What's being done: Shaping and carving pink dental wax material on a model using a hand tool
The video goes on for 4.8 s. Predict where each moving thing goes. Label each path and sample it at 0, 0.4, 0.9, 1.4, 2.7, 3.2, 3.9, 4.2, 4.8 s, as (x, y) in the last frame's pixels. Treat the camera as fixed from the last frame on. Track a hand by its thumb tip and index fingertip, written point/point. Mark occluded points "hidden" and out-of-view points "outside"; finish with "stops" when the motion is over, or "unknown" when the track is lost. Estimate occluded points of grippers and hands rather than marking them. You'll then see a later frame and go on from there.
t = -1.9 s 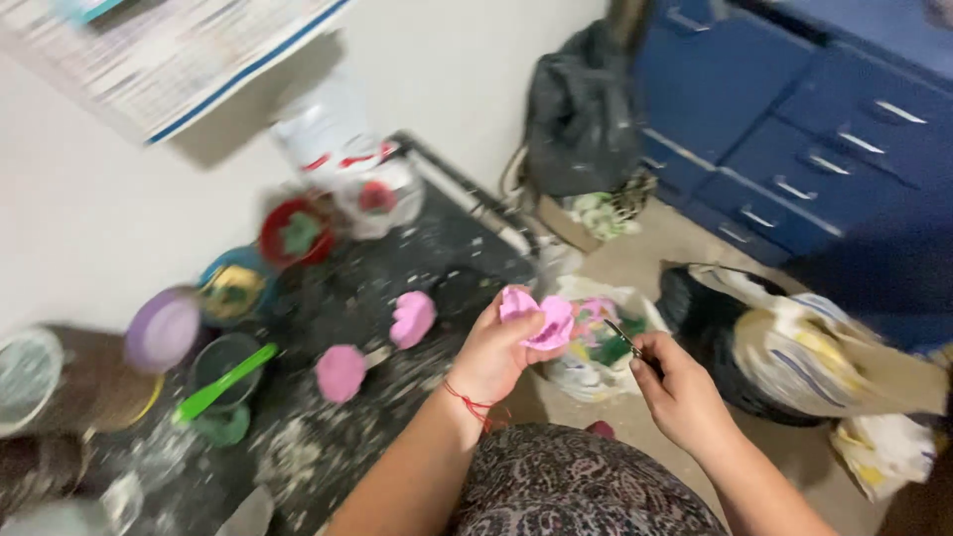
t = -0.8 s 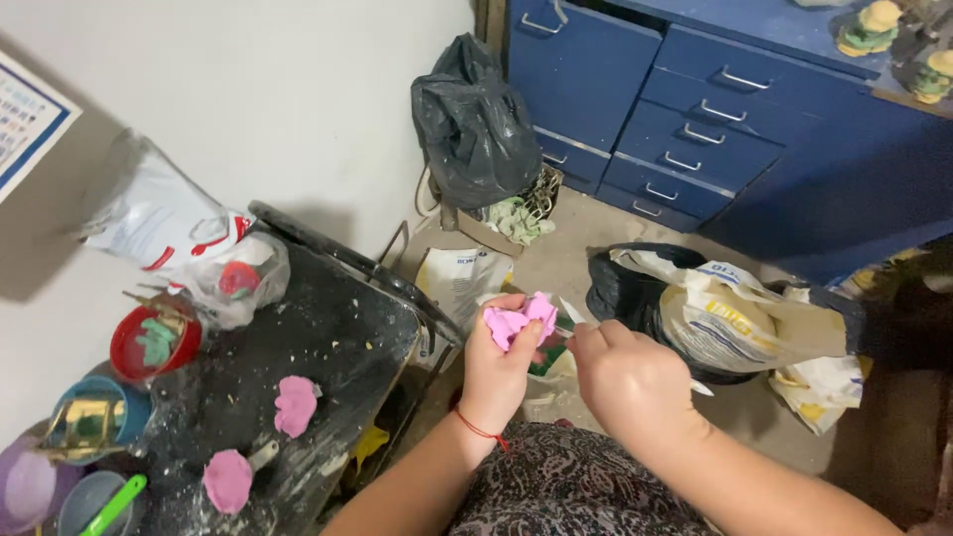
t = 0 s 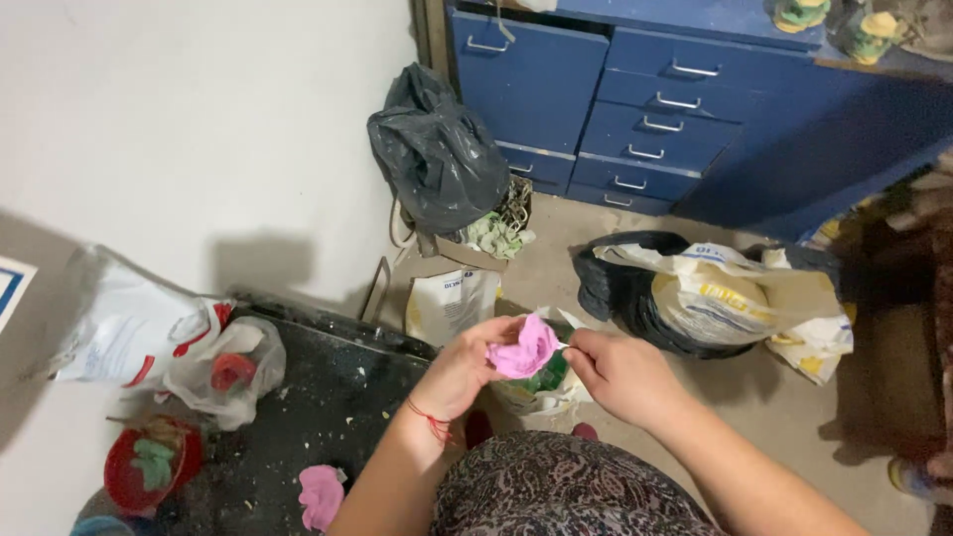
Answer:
metal dental tray with pink material: (524, 348) (548, 337) (552, 349) (541, 359) (514, 335) (524, 349) (539, 368) (532, 356) (529, 354)
thin metal carving tool: (563, 345) (574, 340) hidden hidden (558, 323) (554, 319) hidden hidden (551, 339)
left hand: (494, 336)/(528, 319) (551, 328)/(554, 312) (554, 338)/(565, 325) (540, 346)/(558, 329) (489, 307)/(527, 310) (513, 318)/(544, 330) (539, 340)/(547, 370) (520, 323)/(548, 332) (514, 320)/(552, 341)
right hand: (569, 351)/(574, 358) (576, 354)/(585, 349) (583, 358)/(590, 355) (571, 360)/(573, 368) (561, 349)/(568, 339) (572, 325)/(571, 319) (583, 352)/(594, 362) (551, 346)/(567, 360) (558, 340)/(583, 355)

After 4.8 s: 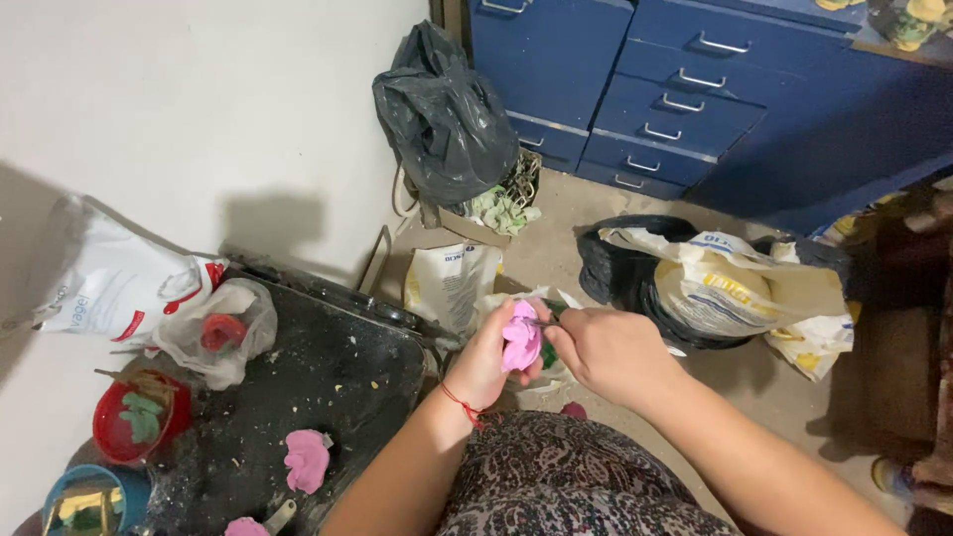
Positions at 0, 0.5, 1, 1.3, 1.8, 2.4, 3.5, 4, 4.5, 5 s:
metal dental tray with pink material: (521, 337) (553, 316) (554, 315) (560, 344) (553, 368) (540, 362) (508, 315) (522, 327) (525, 330) (534, 321)
thin metal carving tool: (545, 323) (568, 280) hidden hidden hidden (587, 335) hidden (574, 330) (570, 329) (565, 300)
left hand: (509, 301)/(546, 325) (524, 302)/(535, 290) (533, 309)/(535, 295) (550, 317)/(548, 316) (543, 324)/(544, 336) (523, 321)/(537, 316) (502, 310)/(479, 277) (509, 311)/(516, 286) (501, 312)/(521, 300) (533, 326)/(534, 296)
right hand: (552, 325)/(576, 341) (538, 316)/(544, 311) (534, 339)/(547, 317) (536, 362)/(546, 354) (535, 380)/(573, 387) (546, 335)/(552, 366) (533, 330)/(530, 335) (540, 345)/(541, 346) (538, 353)/(537, 293) (543, 323)/(541, 314)

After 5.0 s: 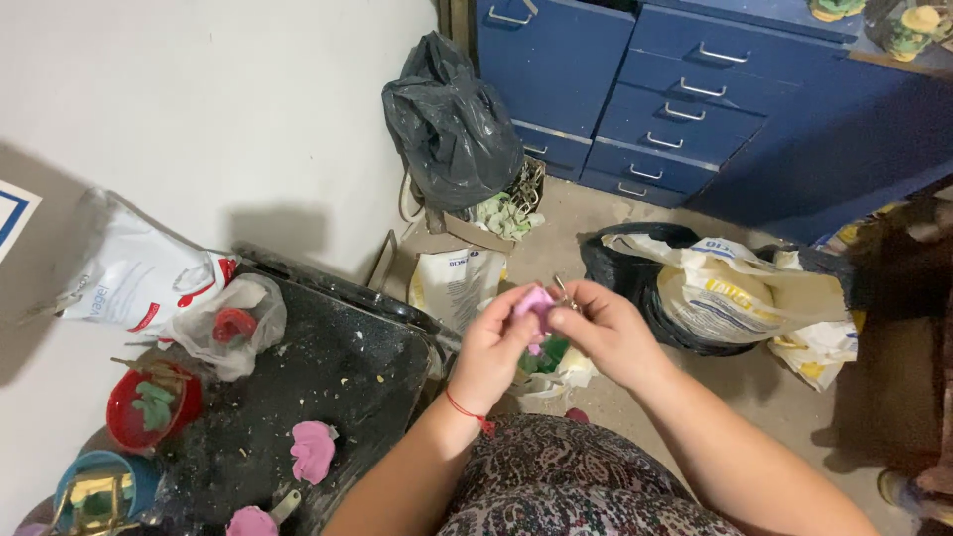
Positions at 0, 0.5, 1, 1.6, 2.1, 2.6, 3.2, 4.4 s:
metal dental tray with pink material: (535, 313) (518, 324) (525, 335) (539, 351) (538, 359) (540, 353) (534, 348) (500, 308)
thin metal carving tool: (564, 292) (553, 299) (563, 315) (568, 343) (575, 345) (567, 349) (556, 342) (553, 315)
left hand: (534, 318)/(535, 290) (518, 313)/(525, 290) (542, 338)/(537, 310) (557, 365)/(552, 336) (556, 323)/(556, 367) (555, 337)/(546, 366) (550, 331)/(539, 361) (485, 273)/(508, 289)
right hand: (543, 313)/(541, 306) (575, 304)/(568, 295) (593, 323)/(603, 331) (567, 344)/(593, 361) (547, 358)/(576, 343) (535, 366)/(566, 343) (528, 360)/(562, 341) (563, 337)/(565, 317)

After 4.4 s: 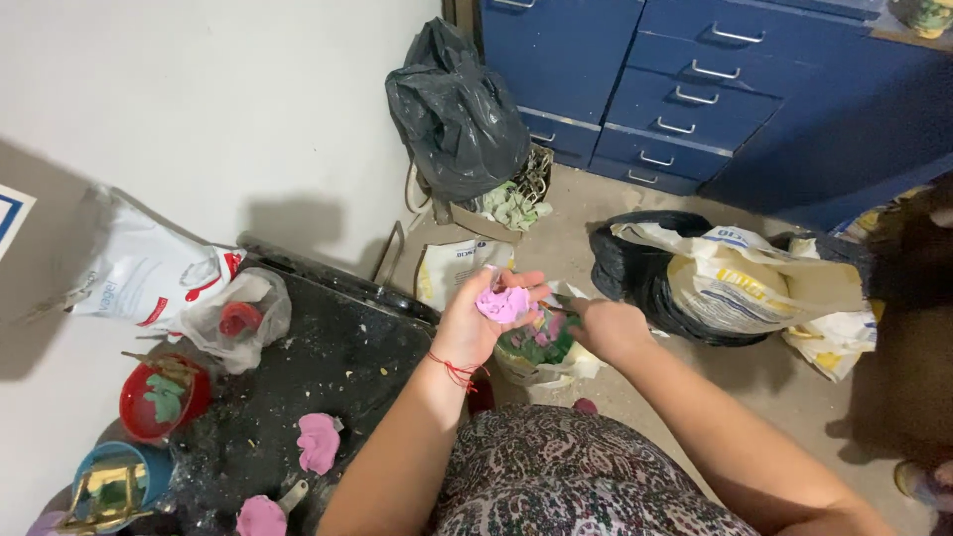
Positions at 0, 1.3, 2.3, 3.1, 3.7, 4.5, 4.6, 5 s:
metal dental tray with pink material: (505, 304) (532, 335) (536, 327) (523, 301) (530, 312) (537, 303) (537, 305) (538, 315)
thin metal carving tool: (560, 308) (555, 322) (559, 318) (555, 289) (557, 295) (558, 280) (562, 280) (567, 281)
left hand: (489, 268)/(513, 284) (545, 305)/(549, 304) (551, 300)/(551, 308) (530, 290)/(529, 287) (522, 281)/(532, 296) (545, 296)/(543, 280) (550, 301)/(550, 283) (549, 321)/(553, 285)
right hand: (570, 331)/(572, 310) (543, 377)/(580, 318) (549, 358)/(578, 330) (567, 297)/(568, 320) (553, 304)/(560, 309) (562, 294)/(581, 303) (565, 294)/(579, 309) (561, 296)/(575, 315)

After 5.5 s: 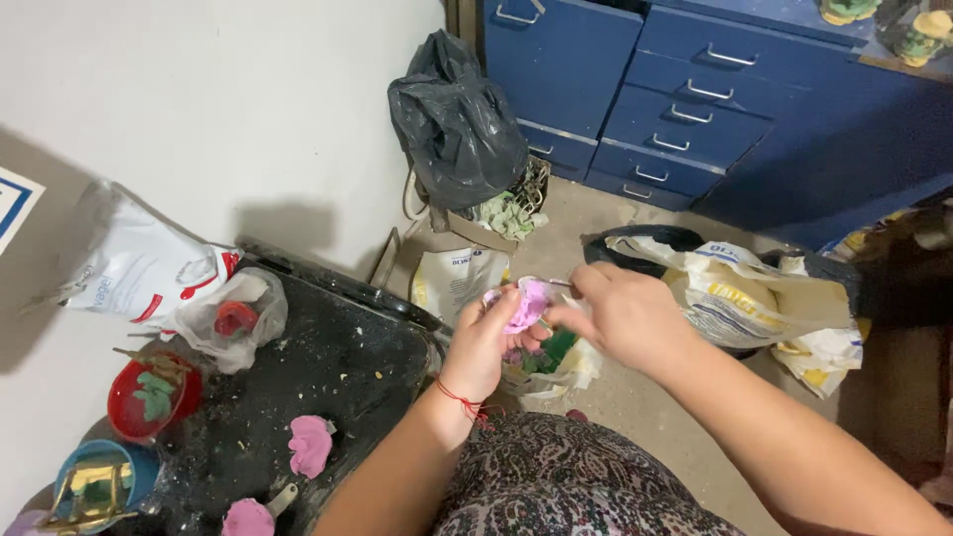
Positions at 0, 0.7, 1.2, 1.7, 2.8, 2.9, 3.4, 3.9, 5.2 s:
metal dental tray with pink material: (520, 304) (524, 316) (526, 311) (522, 301) (518, 302) (516, 303) (518, 299) (515, 293) (541, 297)
thin metal carving tool: (560, 283) (552, 314) (546, 319) hidden (549, 298) (546, 299) (540, 311) (543, 298) (557, 292)
left hand: (513, 291)/(530, 290) (524, 298)/(533, 316) (530, 308)/(533, 292) (522, 292)/(526, 275) (526, 292)/(522, 309) (521, 295)/(517, 312) (521, 289)/(518, 298) (517, 283)/(519, 283) (529, 269)/(543, 257)
right hand: (549, 311)/(582, 296) (540, 341)/(581, 317) (532, 337)/(566, 334) (533, 339)/(559, 347) (526, 327)/(578, 308) (525, 333)/(571, 312) (528, 325)/(561, 325) (530, 318)/(566, 314) (542, 315)/(543, 299)

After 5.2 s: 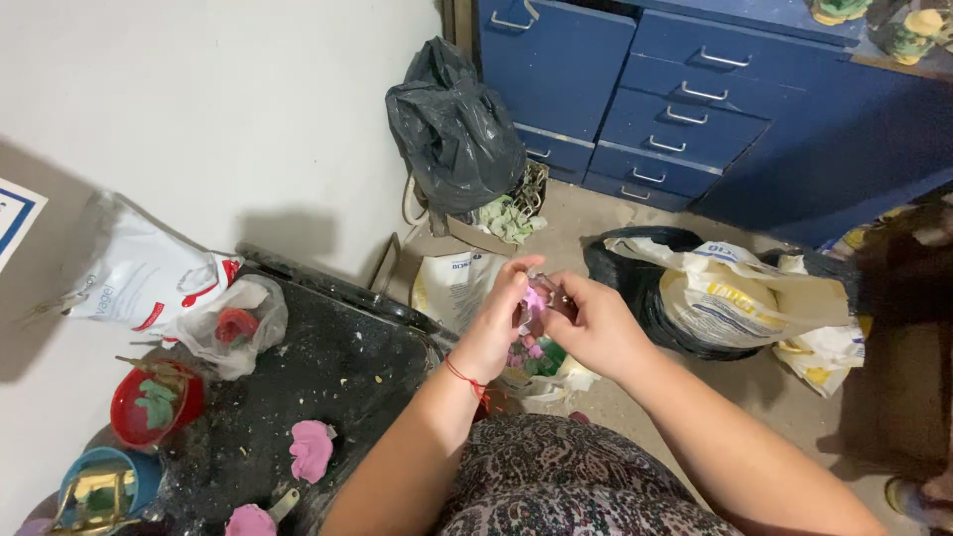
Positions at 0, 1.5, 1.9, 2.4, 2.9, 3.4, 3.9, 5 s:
metal dental tray with pink material: (538, 299) (537, 311) (542, 310) (544, 311) (543, 323) (526, 308) (530, 318) (510, 310)
left hand: (525, 271)/(540, 259) (530, 266)/(543, 283) (520, 280)/(530, 302) (519, 278)/(528, 301) (530, 283)/(533, 309) (501, 264)/(528, 268) (528, 273)/(553, 280) (495, 268)/(534, 297)
right hand: (540, 317)/(540, 301) (536, 379)/(563, 303) (531, 349)/(561, 311) (534, 349)/(558, 313) (534, 380)/(561, 361) (540, 311)/(539, 297) (529, 309)/(533, 298) (564, 302)/(554, 286)

